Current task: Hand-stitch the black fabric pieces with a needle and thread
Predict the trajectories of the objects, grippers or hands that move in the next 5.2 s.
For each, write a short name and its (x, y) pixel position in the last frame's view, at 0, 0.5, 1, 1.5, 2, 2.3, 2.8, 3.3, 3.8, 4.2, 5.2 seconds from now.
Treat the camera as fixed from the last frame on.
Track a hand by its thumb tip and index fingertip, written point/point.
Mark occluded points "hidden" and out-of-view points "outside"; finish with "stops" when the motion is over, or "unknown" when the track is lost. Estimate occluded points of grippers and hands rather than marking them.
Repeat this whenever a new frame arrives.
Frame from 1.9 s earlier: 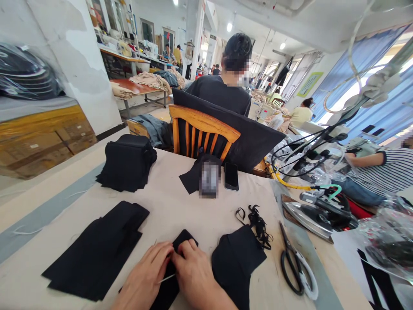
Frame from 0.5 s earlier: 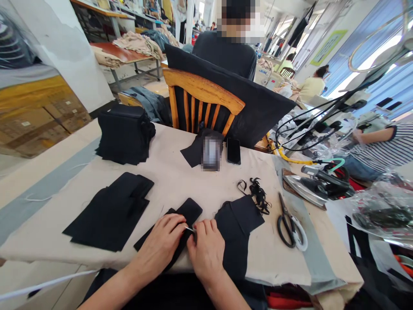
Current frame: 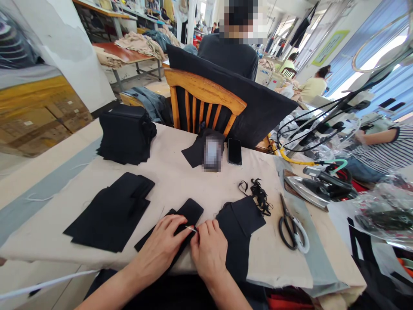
black fabric piece: (177, 232) (177, 231) (177, 230) (177, 229) (177, 230) (177, 241) (183, 233) (191, 236) (189, 235) (191, 234) (192, 241)
long metal needle: (191, 228) (195, 238) (192, 247) (194, 244) (195, 224) (196, 221) (210, 213) (199, 222) (196, 226) stops
left hand: (178, 234)/(193, 229) (180, 240)/(196, 231) (178, 254)/(197, 237) (179, 258)/(196, 235) (185, 261)/(195, 232) (189, 213)/(197, 210) (194, 208)/(195, 210) (190, 222)/(195, 222) (188, 227)/(196, 227) (186, 226)/(195, 227) (188, 227)/(191, 239)
right hand: (200, 233)/(196, 234) (206, 238)/(200, 238) (204, 242)/(194, 231) (208, 241)/(198, 239) (201, 229)/(197, 230) (202, 227)/(200, 229) (199, 218)/(199, 213) (216, 218)/(206, 230) (211, 222)/(207, 235) (210, 221)/(209, 235) (203, 222)/(209, 248)

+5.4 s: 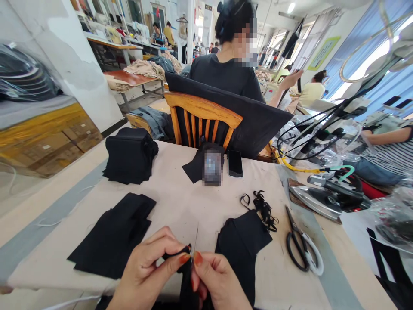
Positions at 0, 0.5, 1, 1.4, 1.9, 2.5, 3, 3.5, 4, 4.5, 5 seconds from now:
black fabric piece: (186, 274) (187, 265) (167, 249) (161, 245) (163, 262) (156, 279) (158, 277) (157, 277) (156, 276) (159, 281) (157, 280)
long metal needle: (195, 250) (201, 231) (198, 216) (195, 219) (186, 231) (165, 252) (166, 251) (166, 252) (165, 251) (167, 257) (168, 256)
left hand: (183, 252)/(188, 264) (183, 237)/(186, 227) (164, 235)/(166, 233) (156, 232)/(162, 231) (162, 240)/(173, 235) (156, 254)/(162, 255) (158, 253)/(164, 257) (158, 252)/(163, 256) (158, 253)/(163, 258) (161, 255)/(164, 277) (160, 255)/(166, 276)
right hand: (196, 251)/(193, 291) (189, 238)/(192, 239) (180, 225)/(186, 229) (177, 227)/(186, 230) (165, 244)/(174, 251) (182, 247)/(176, 257) (182, 246)/(177, 256) (182, 247)/(178, 255) (179, 248)/(180, 258) (171, 255)/(177, 289) (172, 255)/(182, 281)

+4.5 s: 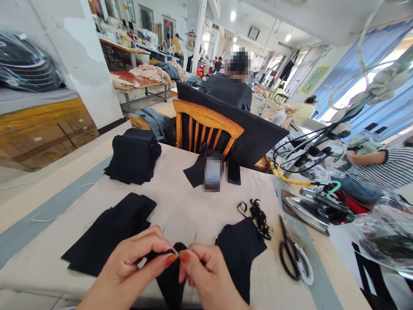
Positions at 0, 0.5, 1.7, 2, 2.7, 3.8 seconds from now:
black fabric piece: (170, 276) (168, 275) (116, 254) (82, 252) (89, 238) (104, 236)
long metal needle: (177, 253) (178, 253) (151, 238) (146, 236) (139, 202) (125, 230)
left hand: (173, 251)/(175, 272) (171, 251)/(175, 272) (130, 270)/(143, 248) (85, 248)/(98, 238) (78, 248)/(83, 226) (112, 235)/(129, 213)
right hand: (183, 250)/(185, 285) (184, 250)/(189, 279) (134, 235)/(152, 242) (136, 210)/(145, 217) (134, 205)/(140, 214) (136, 226)/(130, 230)

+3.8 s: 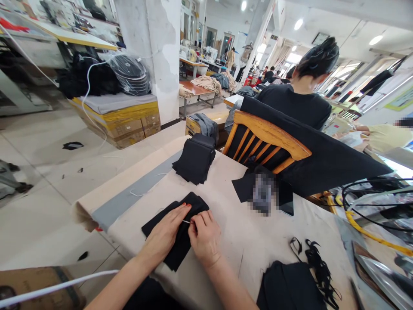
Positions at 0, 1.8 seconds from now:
black fabric piece: (177, 224) (190, 215)
long metal needle: (187, 222) (294, 210)
left hand: (177, 222)/(191, 208) (223, 237)/(232, 226)
right hand: (195, 222)/(190, 224) (294, 214)/(286, 208)

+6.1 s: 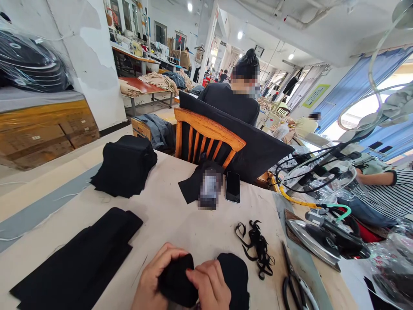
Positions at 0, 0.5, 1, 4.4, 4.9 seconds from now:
black fabric piece: (177, 279) (174, 282) (170, 292) (179, 297) (176, 282)
left hand: (177, 268)/(188, 261) (176, 274)/(179, 262) (176, 277)/(184, 267) (189, 271)/(188, 268) (180, 272)/(182, 265)
right hand: (197, 287)/(185, 277) (194, 287)/(182, 282) (189, 297)/(177, 291) (198, 276)/(190, 279) (195, 284)/(188, 297)

